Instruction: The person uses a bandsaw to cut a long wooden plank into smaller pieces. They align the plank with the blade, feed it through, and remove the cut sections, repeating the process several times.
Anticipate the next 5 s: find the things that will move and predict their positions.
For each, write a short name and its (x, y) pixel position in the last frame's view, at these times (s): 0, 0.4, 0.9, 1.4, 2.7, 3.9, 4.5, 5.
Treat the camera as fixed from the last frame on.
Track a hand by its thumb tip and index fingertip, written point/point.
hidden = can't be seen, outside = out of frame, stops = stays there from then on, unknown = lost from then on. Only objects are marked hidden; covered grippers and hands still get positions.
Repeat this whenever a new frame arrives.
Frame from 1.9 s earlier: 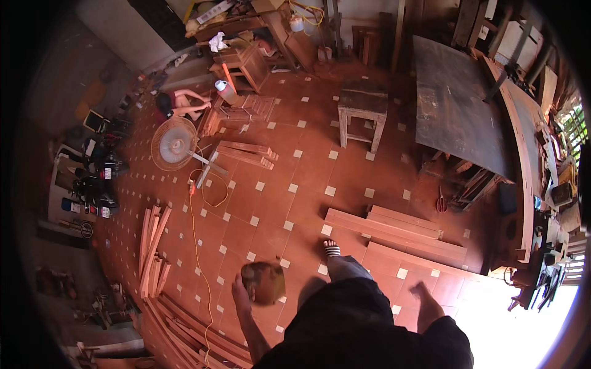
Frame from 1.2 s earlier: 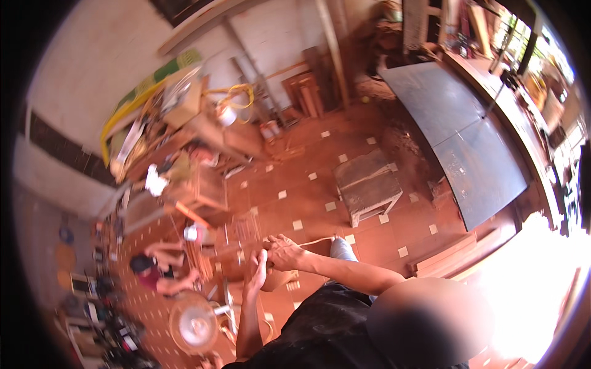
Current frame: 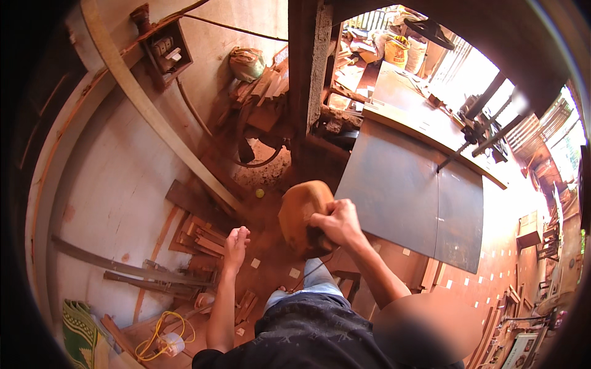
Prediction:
dusty plastic jug with thin tube: (307, 220) (354, 137) (379, 105) (369, 86) hidden (331, 87) stops
left hand: (244, 227)/(248, 231) (320, 152)/(316, 142) (355, 119)/(339, 106) (345, 128)/(329, 117) (345, 137)/(342, 139) (336, 121)/(334, 125) (331, 136)/(333, 134) (333, 133)/(333, 131)
right hand: (312, 218)/(322, 222) (367, 128)/(368, 132) (396, 95)/(394, 96) (385, 74)/(385, 79) (346, 68)/(346, 70) (382, 158)/(383, 161) (373, 187)/(381, 184) (372, 187)/(381, 185)

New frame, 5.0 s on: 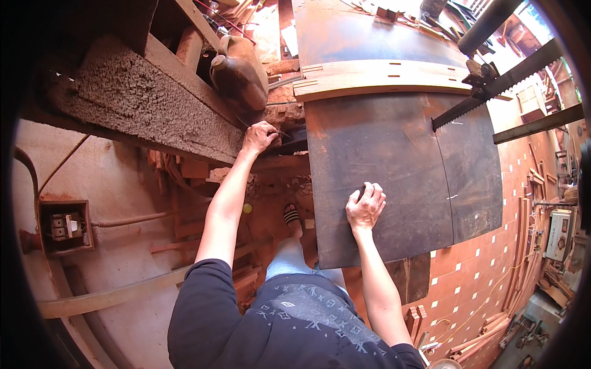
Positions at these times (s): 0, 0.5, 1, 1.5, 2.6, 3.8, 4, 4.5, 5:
left hand: (276, 135)/(275, 131) (273, 133)/(274, 130) (272, 133)/(275, 131) (269, 146)/(267, 138) (273, 136)/(272, 128) (67, 225)/(62, 254) (52, 214)/(56, 245) (80, 218)/(81, 238) (292, 199)/(287, 194)
right hand: (358, 192)/(368, 184) (358, 192)/(367, 184) (358, 193)/(368, 184) (358, 190)/(368, 182) (358, 191)/(368, 183) (280, 212)/(280, 205) (265, 218)/(263, 212) (326, 241)/(329, 233) (420, 271)/(428, 269)

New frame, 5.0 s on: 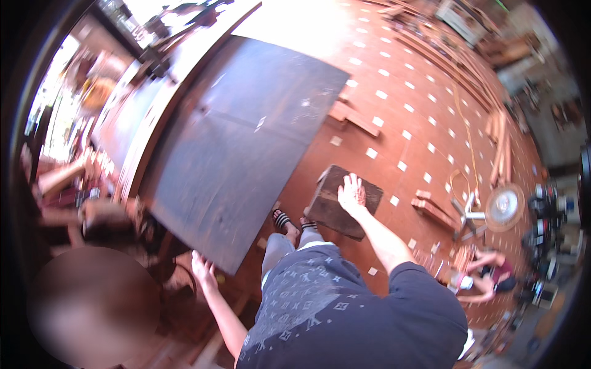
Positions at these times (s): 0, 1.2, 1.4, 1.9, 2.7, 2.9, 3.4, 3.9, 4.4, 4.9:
long wooden plank with mortise slots: (171, 97) (171, 97) (171, 97) (171, 97) (171, 97) (171, 97) (171, 97) (171, 97) (181, 91) (178, 92)
dark wooden stool: (343, 202) (354, 191) hidden hidden hidden hidden hidden hidden hidden hidden
left hand: (194, 252)/(196, 250) (187, 236)/(193, 236) (191, 255)/(197, 251) (296, 237)/(307, 233) (274, 228)/(281, 221) (270, 224)/(274, 214) (253, 253)/(244, 241) (244, 242)/(248, 245) stops
right hand: (341, 189)/(346, 180) (351, 164)/(357, 164) (370, 172)/(372, 175) (359, 158)/(359, 163) (345, 152)/(348, 156) (359, 131)/(361, 136) (318, 19)/(317, 16) (216, 58)/(204, 44) (200, 76)/(181, 62) (199, 75)/(188, 62)

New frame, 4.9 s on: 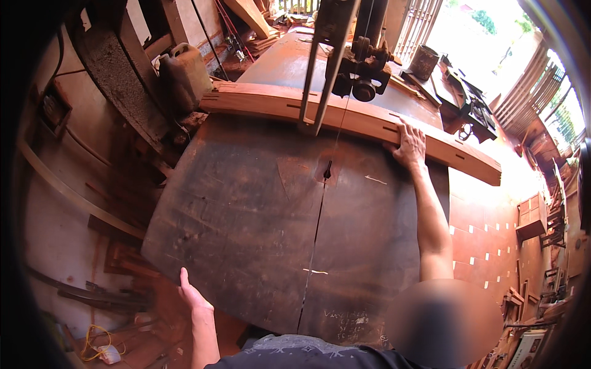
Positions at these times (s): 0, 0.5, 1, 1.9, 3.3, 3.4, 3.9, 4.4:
long wooden plank with mortise slots: (360, 123) (384, 142) (443, 192) (400, 264) (386, 258) (395, 241) (413, 215) (417, 211)
left hand: (181, 267)/(188, 263) (185, 266)/(194, 262) (183, 263)/(192, 256) (234, 214)/(233, 199) (244, 249)/(242, 243) (260, 231)/(257, 223) (291, 192)/(291, 187) (297, 183)/(297, 178)
right hand: (386, 145)/(399, 122) (423, 170)/(433, 158) (486, 249)/(496, 229) (461, 303)/(468, 291) (492, 268)/(482, 254) (494, 257)/(482, 246) (482, 228)/(474, 225) (478, 220)/(472, 216)

